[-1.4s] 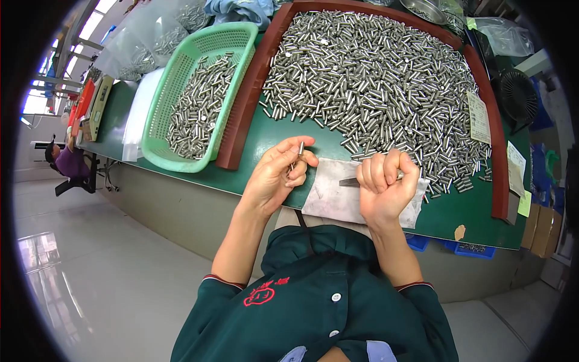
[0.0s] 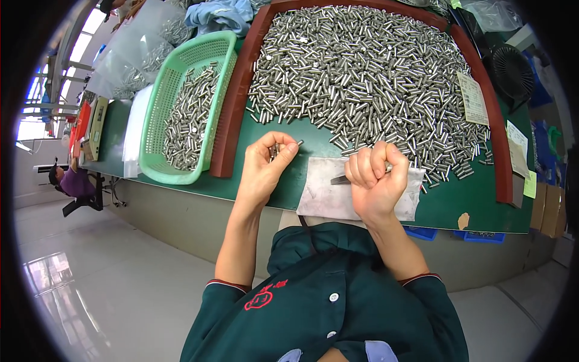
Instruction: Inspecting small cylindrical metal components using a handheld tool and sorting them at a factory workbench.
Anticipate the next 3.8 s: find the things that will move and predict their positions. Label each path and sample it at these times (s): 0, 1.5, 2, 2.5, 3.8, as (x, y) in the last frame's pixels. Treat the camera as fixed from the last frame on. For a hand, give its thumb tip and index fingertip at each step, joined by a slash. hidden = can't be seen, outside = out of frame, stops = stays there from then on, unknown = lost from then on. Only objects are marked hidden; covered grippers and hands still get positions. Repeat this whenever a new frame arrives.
small steel pin: hidden hidden hidden (296, 140) (306, 158)
left hand: (294, 147)/(294, 148) (288, 123)/(279, 125) (293, 138)/(284, 137) (300, 142)/(282, 148) (300, 163)/(296, 161)

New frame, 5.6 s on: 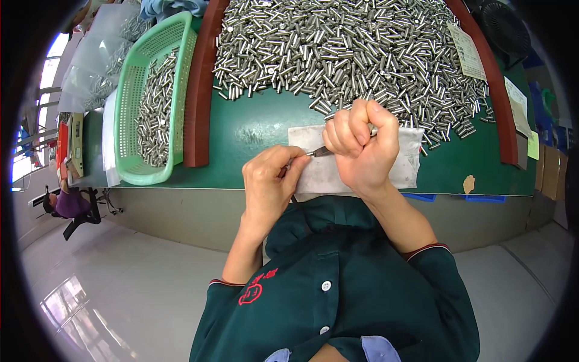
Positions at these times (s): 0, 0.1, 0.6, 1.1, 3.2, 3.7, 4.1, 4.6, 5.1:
left hand: (303, 159)/(296, 157) (303, 159)/(296, 157) (303, 159)/(298, 159) (304, 160)/(299, 158) (107, 128)/(102, 122) (253, 98)/(250, 95) (263, 95)/(259, 99) (254, 97)/(250, 102) outside

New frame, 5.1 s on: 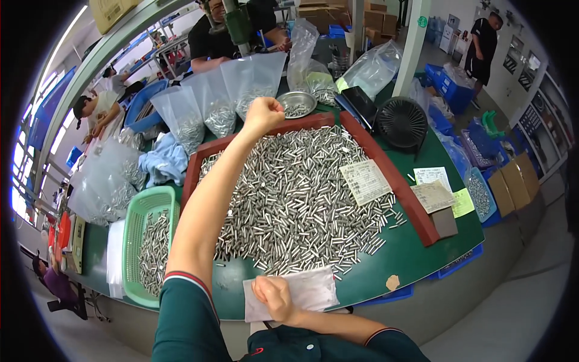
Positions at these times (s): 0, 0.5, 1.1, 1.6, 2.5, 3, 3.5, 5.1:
small steel pin: hidden hidden hidden (222, 265) (258, 295) (258, 295) (258, 295) (234, 278)
left hand: (277, 115)/(275, 113) (268, 105)/(270, 101) (205, 272)/(204, 269) (218, 268)/(215, 264) (252, 298)/(250, 297) unknown
right hand: (258, 282)/(264, 299) (263, 285)/(268, 303) (270, 278)/(276, 298) unknown

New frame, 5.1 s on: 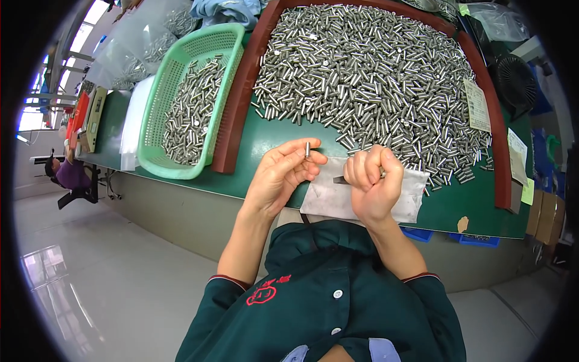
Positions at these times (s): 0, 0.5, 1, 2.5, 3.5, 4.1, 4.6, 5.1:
small steel pin: hidden (299, 120) (306, 132) (330, 182) (330, 181) (315, 168) (305, 162) hidden
left hand: (300, 149)/(314, 143) (289, 125)/(292, 116) (299, 134)/(297, 131) (320, 186)/(318, 184) (323, 184)/(319, 183) (311, 170)/(310, 170) (296, 155)/(306, 156) (282, 130)/(278, 126)

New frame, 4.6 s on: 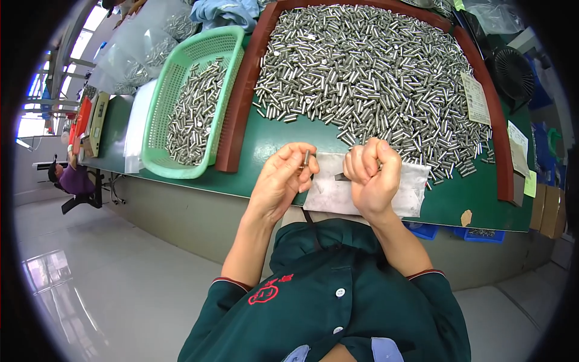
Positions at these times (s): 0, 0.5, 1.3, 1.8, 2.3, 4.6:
small steel pin: (290, 119) (290, 122) (329, 178) (322, 167) (313, 160) hidden
left hand: (298, 152)/(308, 153) (284, 129)/(279, 125) (319, 182)/(316, 180) (320, 171)/(315, 167) (305, 156)/(316, 154) (297, 141)/(303, 138)

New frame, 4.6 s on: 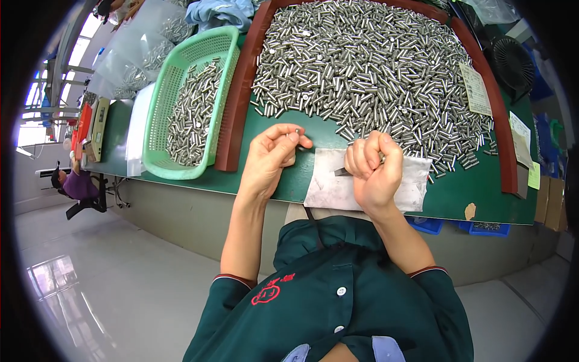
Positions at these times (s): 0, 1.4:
small steel pin: (298, 132) (331, 174)
left hand: (294, 136)/(301, 133) (324, 179)/(319, 177)

